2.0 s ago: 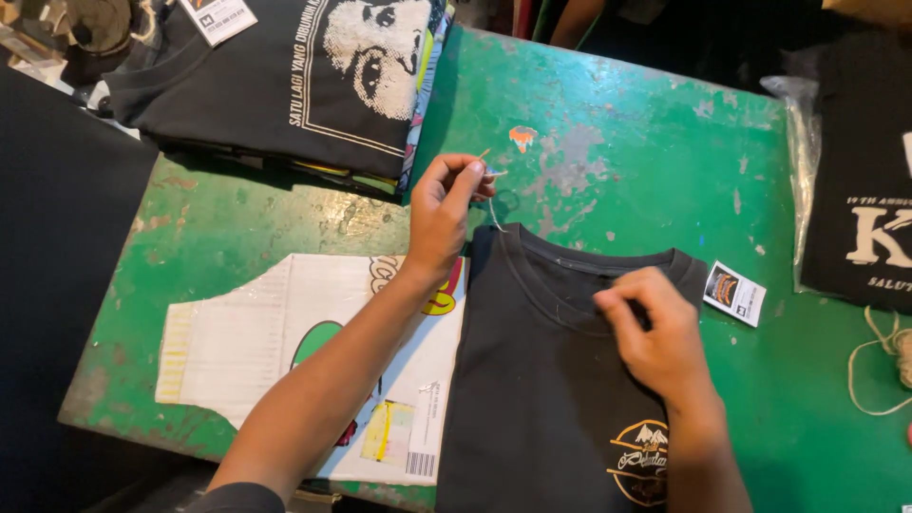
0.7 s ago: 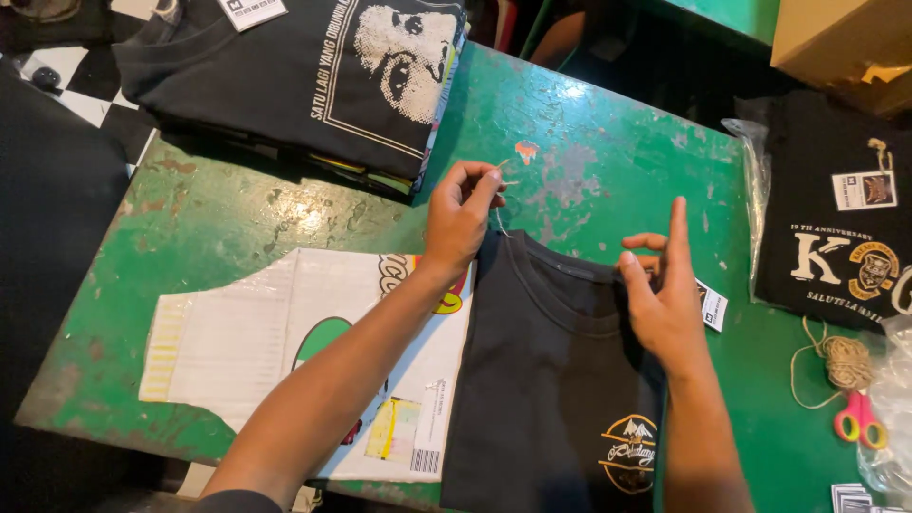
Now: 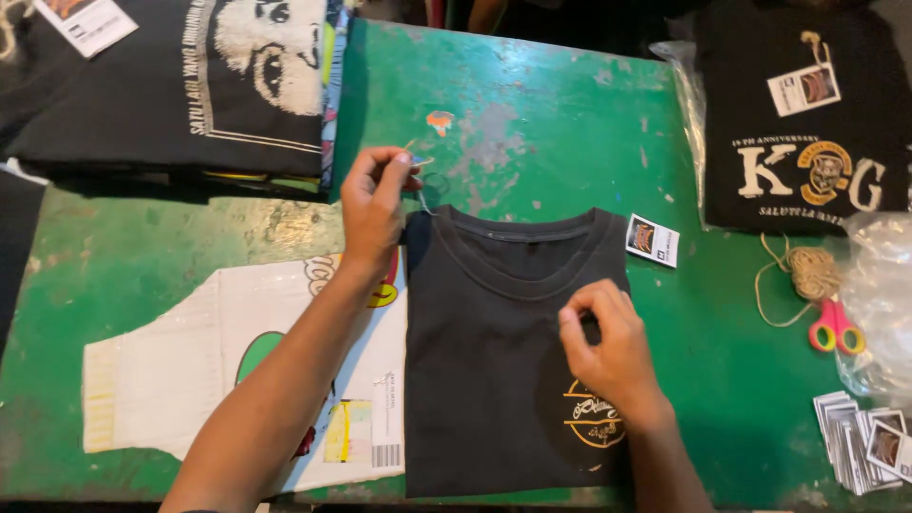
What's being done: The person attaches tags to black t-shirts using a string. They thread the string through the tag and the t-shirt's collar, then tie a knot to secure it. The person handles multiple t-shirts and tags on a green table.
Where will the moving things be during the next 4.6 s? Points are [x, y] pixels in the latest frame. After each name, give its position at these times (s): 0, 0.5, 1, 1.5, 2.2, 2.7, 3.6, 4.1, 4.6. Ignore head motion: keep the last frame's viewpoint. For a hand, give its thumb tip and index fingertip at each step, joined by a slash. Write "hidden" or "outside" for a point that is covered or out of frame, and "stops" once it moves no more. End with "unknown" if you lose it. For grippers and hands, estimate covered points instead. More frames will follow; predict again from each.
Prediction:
right hand: [570, 306]/[571, 314] [563, 272]/[567, 258] [618, 215]/[639, 167] [609, 260]/[607, 254] [646, 277]/[648, 277] [692, 322]/[691, 318] [541, 356]/[540, 349] [610, 376]/[613, 349] [602, 307]/[606, 292]

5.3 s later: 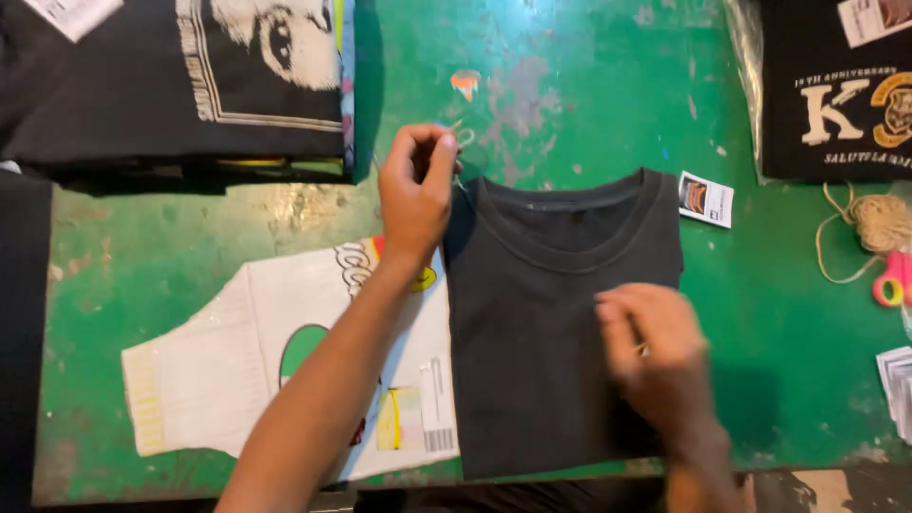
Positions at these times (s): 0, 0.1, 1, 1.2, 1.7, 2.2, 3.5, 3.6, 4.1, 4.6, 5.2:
white printed hang tag: [705, 200] [705, 200] [705, 200] [705, 200] [705, 200] [705, 200] [707, 200] [709, 196] [594, 239] [599, 163] [543, 171]
piece of twine with needle: [460, 150] [462, 158] [467, 161] [466, 160] [463, 157] [463, 156] [618, 215] [624, 211] [490, 141] [500, 151] [531, 158]
left hand: [447, 145]/[449, 150] [449, 143]/[452, 149] [452, 146]/[453, 153] [451, 147]/[453, 151] [454, 149]/[457, 152] [450, 156]/[455, 160] [608, 225]/[611, 215] [612, 217]/[616, 208] [469, 105]/[467, 100] [501, 157]/[504, 143] [528, 174]/[527, 165]
right hand: [608, 314]/[606, 304] [570, 324]/[573, 304] [587, 366]/[593, 344] [574, 350]/[577, 343] [579, 359]/[582, 355] [521, 336]/[518, 321] [701, 226]/[705, 208] [721, 213]/[721, 207] [640, 192]/[631, 177] [612, 149]/[617, 136] [551, 172]/[576, 147]

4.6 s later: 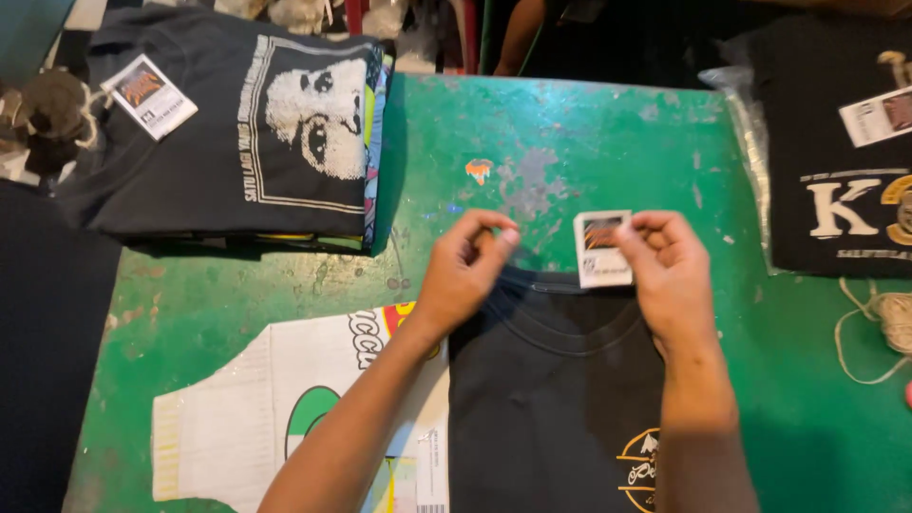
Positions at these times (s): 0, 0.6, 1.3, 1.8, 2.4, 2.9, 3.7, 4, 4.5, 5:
white printed hang tag: [604, 249] [549, 256] [548, 246] [534, 242] [551, 242] [560, 245] [560, 247] [558, 251] [515, 268] [497, 322]
piece of twine with needle: [510, 232] [537, 242] [572, 254] [564, 282] [554, 313] [558, 308] [551, 314] [577, 292] [601, 306] [596, 322]
left hand: [511, 238]/[515, 225] [533, 258]/[533, 250] [536, 262]/[544, 245] [517, 245]/[519, 219] [538, 265]/[542, 238] [535, 265]/[553, 245] [543, 264]/[555, 246] [536, 261]/[547, 256] [503, 241]/[519, 214] [545, 278]/[550, 255]
right hand: [618, 235]/[624, 222] [560, 251]/[585, 229] [601, 247]/[599, 252] [627, 238]/[642, 228] [555, 252]/[557, 242] [561, 251]/[568, 245] [557, 263]/[578, 251] [554, 267]/[571, 255] [625, 254]/[646, 222] [605, 267]/[623, 229]

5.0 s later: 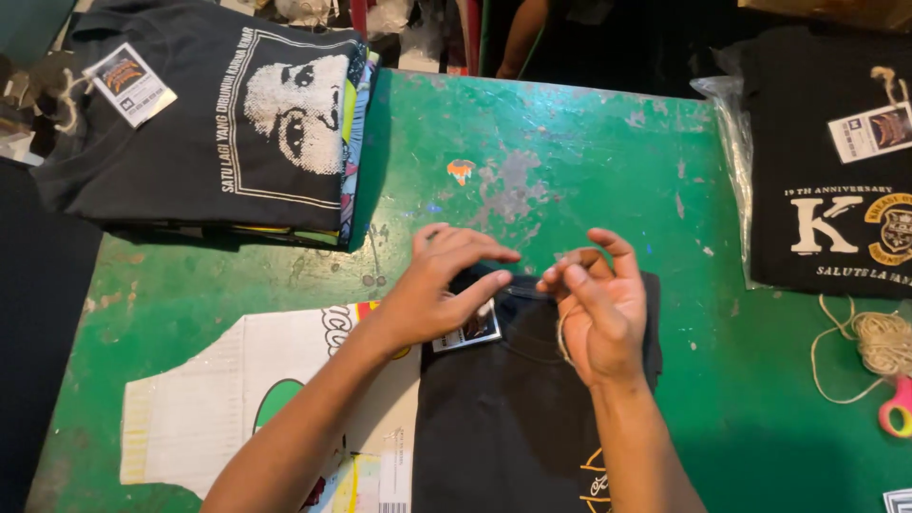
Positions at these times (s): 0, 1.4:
piece of twine with needle: [561, 328] [518, 272]
left hand: [510, 282]/[517, 259] [506, 260]/[510, 249]
right hand: [572, 273]/[593, 235] [524, 283]/[529, 277]

